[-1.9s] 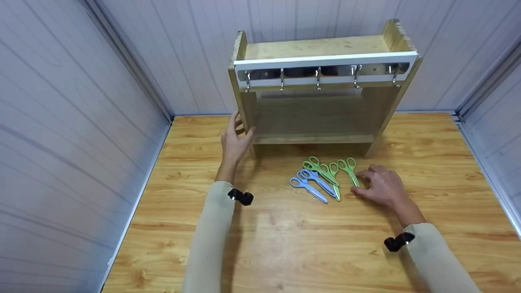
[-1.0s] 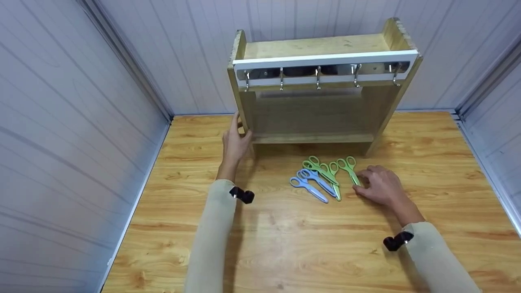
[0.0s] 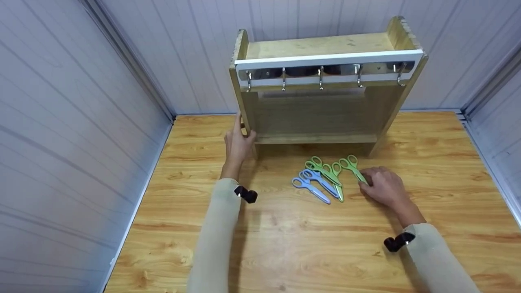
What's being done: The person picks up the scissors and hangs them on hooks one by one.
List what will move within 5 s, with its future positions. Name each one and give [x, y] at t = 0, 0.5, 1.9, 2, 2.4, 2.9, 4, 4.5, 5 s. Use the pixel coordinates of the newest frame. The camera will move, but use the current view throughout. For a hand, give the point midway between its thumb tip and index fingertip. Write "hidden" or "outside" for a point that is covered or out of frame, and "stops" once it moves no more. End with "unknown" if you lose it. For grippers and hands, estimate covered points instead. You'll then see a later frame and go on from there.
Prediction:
green scissors: [353, 169] [354, 169] [354, 168] [354, 167] [353, 167] [353, 166] [349, 160] [350, 159] [351, 156]
right hand: [359, 177] [359, 177] [361, 177] [361, 177] [360, 176] [361, 175] [361, 169] [360, 166] [359, 162]

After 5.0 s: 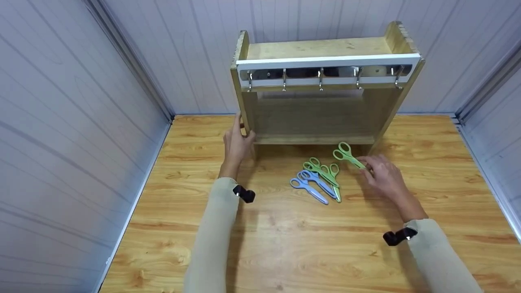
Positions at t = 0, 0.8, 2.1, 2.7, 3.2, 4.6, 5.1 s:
green scissors: [348, 157] [351, 152] [359, 142] [361, 136] [367, 131] [388, 111] [395, 107]
right hand: [357, 164] [357, 159] [364, 149] [366, 142] [373, 138] [393, 119] [398, 114]

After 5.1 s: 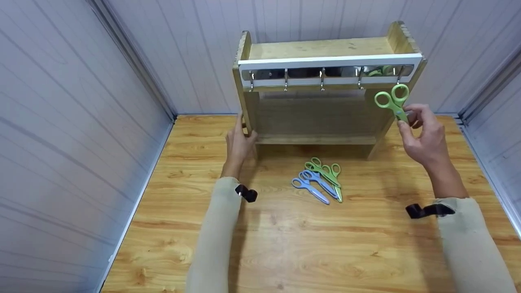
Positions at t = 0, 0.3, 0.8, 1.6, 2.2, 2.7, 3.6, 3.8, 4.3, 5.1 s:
right hand: [400, 114] [399, 112] [396, 113] [393, 115] [390, 120] [385, 124] [382, 131] [380, 132] [375, 135] [360, 144]

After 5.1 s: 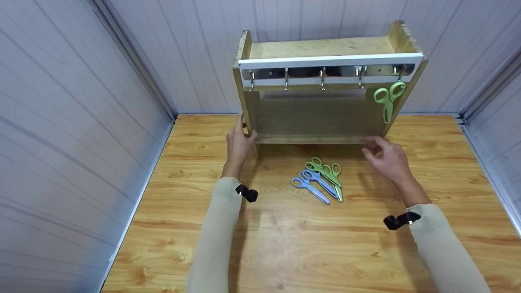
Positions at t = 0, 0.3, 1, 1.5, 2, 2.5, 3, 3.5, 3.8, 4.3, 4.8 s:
right hand: [360, 144] [357, 147] [352, 150] [346, 153] [338, 156] [333, 157] [329, 163] [325, 170] [323, 171] stops

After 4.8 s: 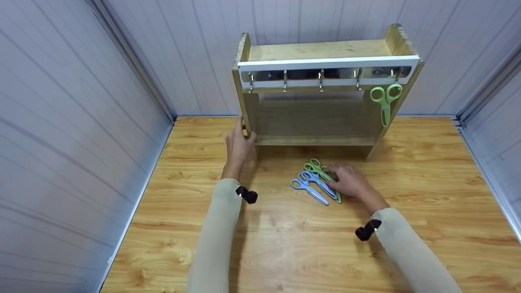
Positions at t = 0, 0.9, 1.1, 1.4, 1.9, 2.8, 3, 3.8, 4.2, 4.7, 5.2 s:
right hand: [322, 176] [323, 176] [324, 176] [326, 176] [325, 177] [325, 177] [326, 177] [327, 176] [329, 173] [331, 171] [331, 168]

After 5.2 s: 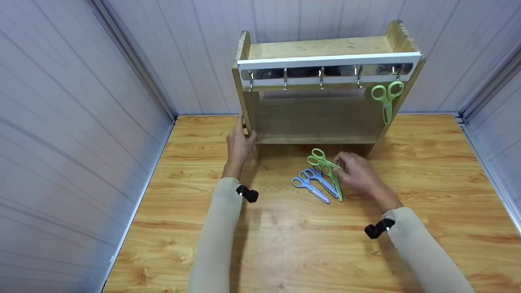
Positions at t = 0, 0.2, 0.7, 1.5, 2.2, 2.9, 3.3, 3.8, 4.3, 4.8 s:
green scissors: [324, 161] [326, 159] [330, 153] [334, 144] [338, 138] [343, 133] [346, 128] [350, 124] [354, 119] [358, 115]
right hand: [332, 166] [333, 164] [338, 159] [343, 151] [346, 145] [350, 139] [354, 135] [357, 131] [361, 127] [365, 123]

